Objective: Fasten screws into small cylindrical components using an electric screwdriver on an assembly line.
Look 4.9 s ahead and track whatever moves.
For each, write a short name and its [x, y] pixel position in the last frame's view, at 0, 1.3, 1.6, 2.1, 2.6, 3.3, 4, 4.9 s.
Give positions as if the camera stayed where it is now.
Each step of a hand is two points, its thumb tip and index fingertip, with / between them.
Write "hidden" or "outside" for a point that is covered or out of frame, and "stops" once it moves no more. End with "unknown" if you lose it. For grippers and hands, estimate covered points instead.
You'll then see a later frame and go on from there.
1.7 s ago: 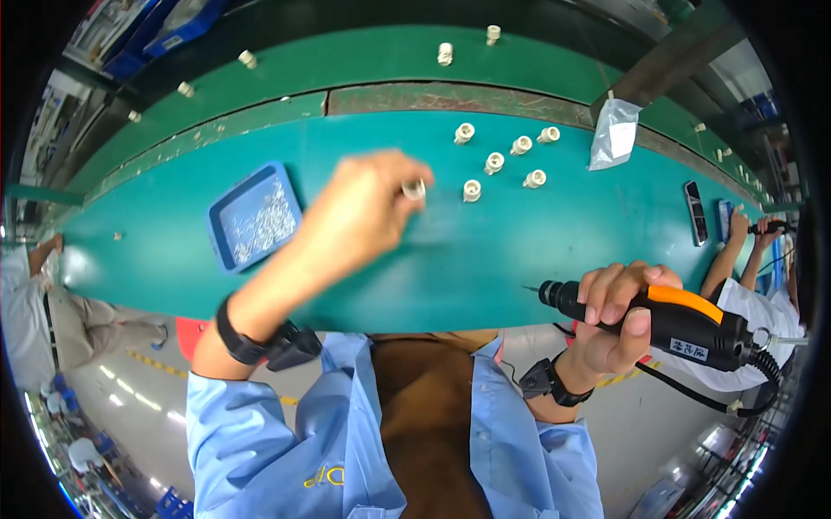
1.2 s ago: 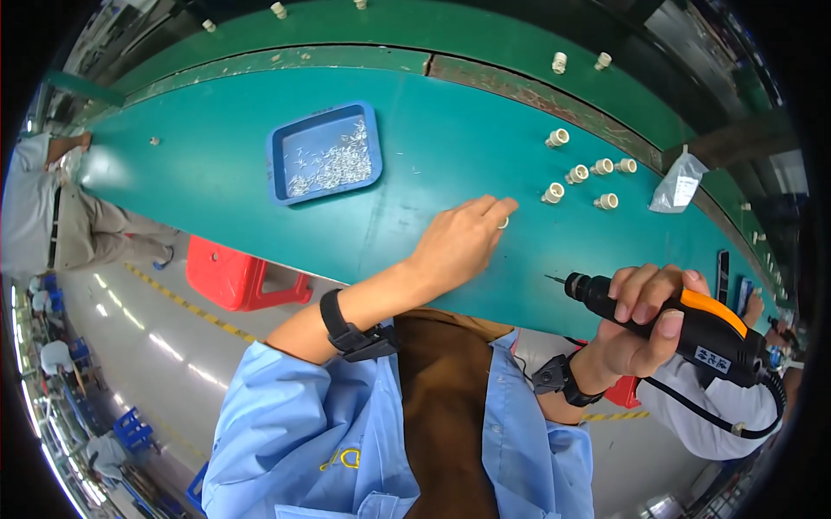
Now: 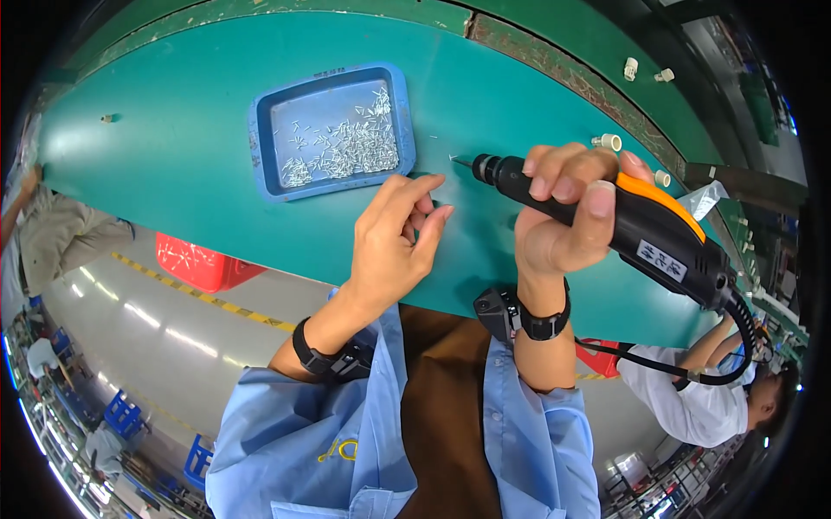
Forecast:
black and orange electric screwdriver: [617, 223] [689, 352] [687, 348] [693, 342] [696, 323] [700, 307] [690, 302] [684, 292]
right hand: [614, 205]/[638, 154] [714, 404]/[744, 348] [706, 404]/[739, 345] [708, 373]/[746, 317] [704, 322]/[730, 250] [697, 306]/[720, 228] [672, 308]/[704, 227] [658, 265]/[680, 213]

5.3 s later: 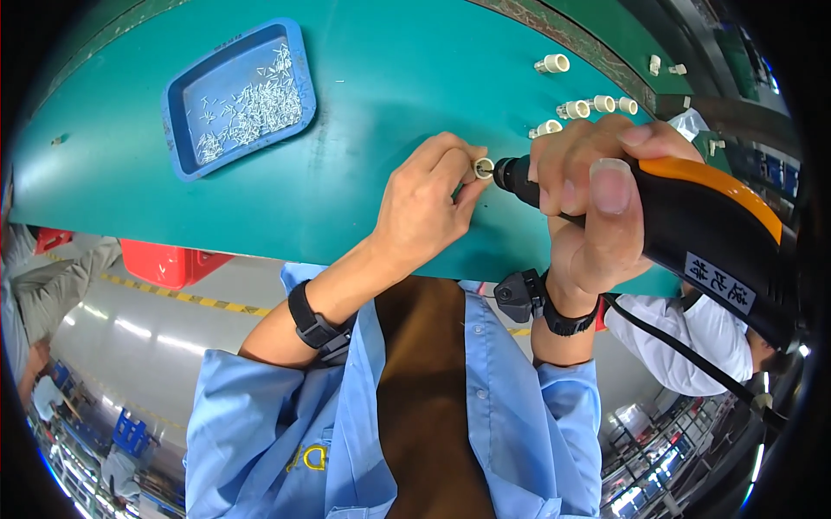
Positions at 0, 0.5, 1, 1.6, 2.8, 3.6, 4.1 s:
black and orange electric screwdriver: [662, 215] [678, 250] [656, 286] [653, 277] [682, 287] [679, 242] [672, 238]
left hand: [479, 182]/[465, 179] [488, 189]/[474, 187] [486, 190]/[477, 187] [483, 190]/[476, 187] [489, 187]/[488, 162] stops
right hand: [594, 167]/[624, 110] [686, 273]/[714, 183] [683, 335]/[716, 251] [664, 318]/[699, 229] [716, 366]/[758, 276] [654, 228]/[680, 140] [610, 198]/[639, 131]

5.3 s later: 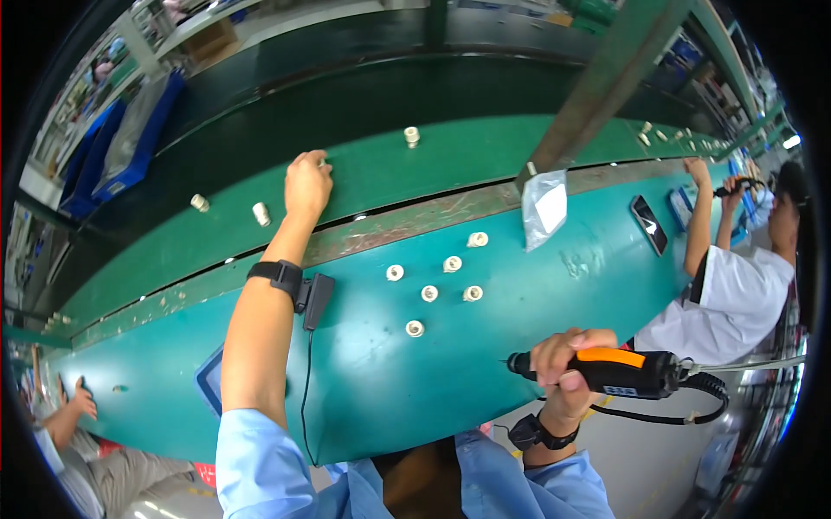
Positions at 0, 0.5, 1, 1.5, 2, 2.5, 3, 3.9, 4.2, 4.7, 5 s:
black and orange electric screwdriver: [604, 370] [587, 389] [544, 396] [554, 430] [472, 414] [508, 403] [542, 398] [535, 403] [515, 405] [487, 405] [477, 399]
white cylindrical socket: [322, 162] [329, 169] [385, 377] [396, 373] [381, 407] [381, 407] [381, 407] [397, 384] [396, 376] stops
pinch of small silver screws: hidden hidden hidden hidden hidden [264, 368] [343, 345] stops
left hand: [326, 166]/[320, 149] [333, 177]/[338, 165] [383, 381]/[387, 371] [395, 384]/[391, 362] [250, 387]/[236, 374] [263, 370]/[265, 367] [324, 375]/[322, 364] [400, 389]/[400, 372] [398, 380]/[398, 365] [407, 383]/[398, 367] [408, 384]/[398, 369]
right hand: [566, 377]/[582, 338] [526, 389]/[547, 357] [475, 413]/[491, 375] [532, 424]/[533, 378] [478, 405]/[463, 358] [510, 396]/[500, 354] [537, 392]/[535, 349] [540, 408]/[541, 343] [521, 404]/[519, 334] [509, 403]/[480, 352] [502, 401]/[473, 351]

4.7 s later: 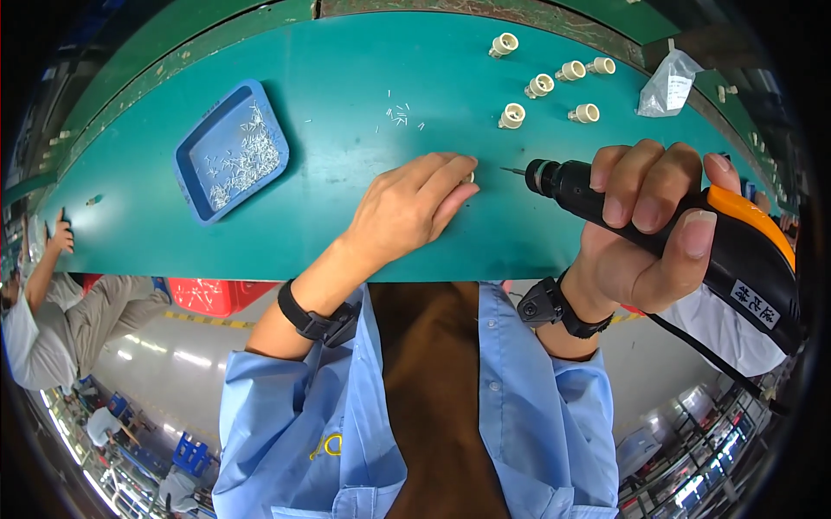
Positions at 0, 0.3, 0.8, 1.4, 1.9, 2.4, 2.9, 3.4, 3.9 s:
black and orange electric screwdriver: [682, 234] [677, 217] [552, 56] [537, 35] [652, 157] [649, 223] [640, 237] [620, 196] [581, 195]
left hand: [470, 191]/[469, 163] [471, 192]/[468, 165] [472, 194]/[470, 170] [472, 195]/[475, 170] [449, 182]/[432, 133] [448, 178]/[448, 164] [471, 191]/[462, 166] stops
right hand: [707, 245]/[717, 144] [708, 234]/[714, 135] [528, 29]/outside [481, 10]/outside [724, 193]/[726, 76] [734, 328]/[754, 196] [694, 297]/[706, 154] [591, 191]/[584, 65] [499, 166]/[526, 86]

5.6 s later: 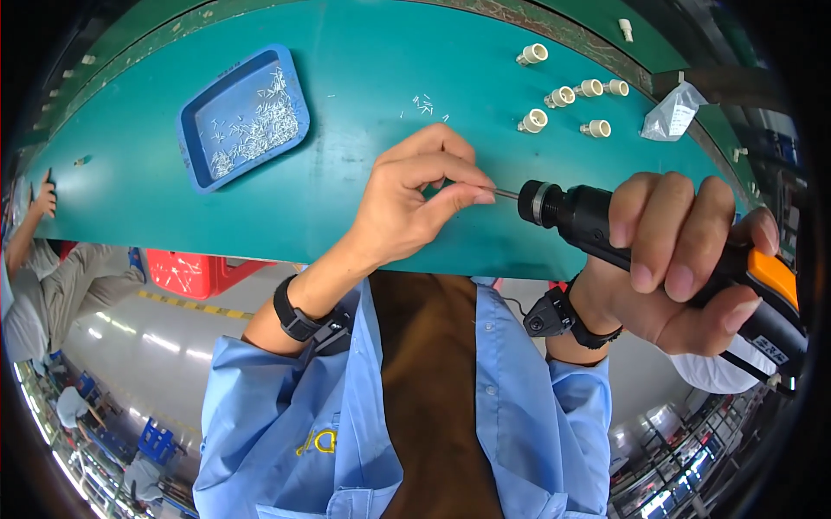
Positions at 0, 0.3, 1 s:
black and orange electric screwdriver: [675, 259] [662, 249] [634, 229]
left hand: [483, 208]/[487, 183] [482, 193]/[478, 162] [479, 191]/[471, 169]
right hand: [739, 334]/[776, 241] [695, 301]/[717, 184] [608, 225]/[657, 120]

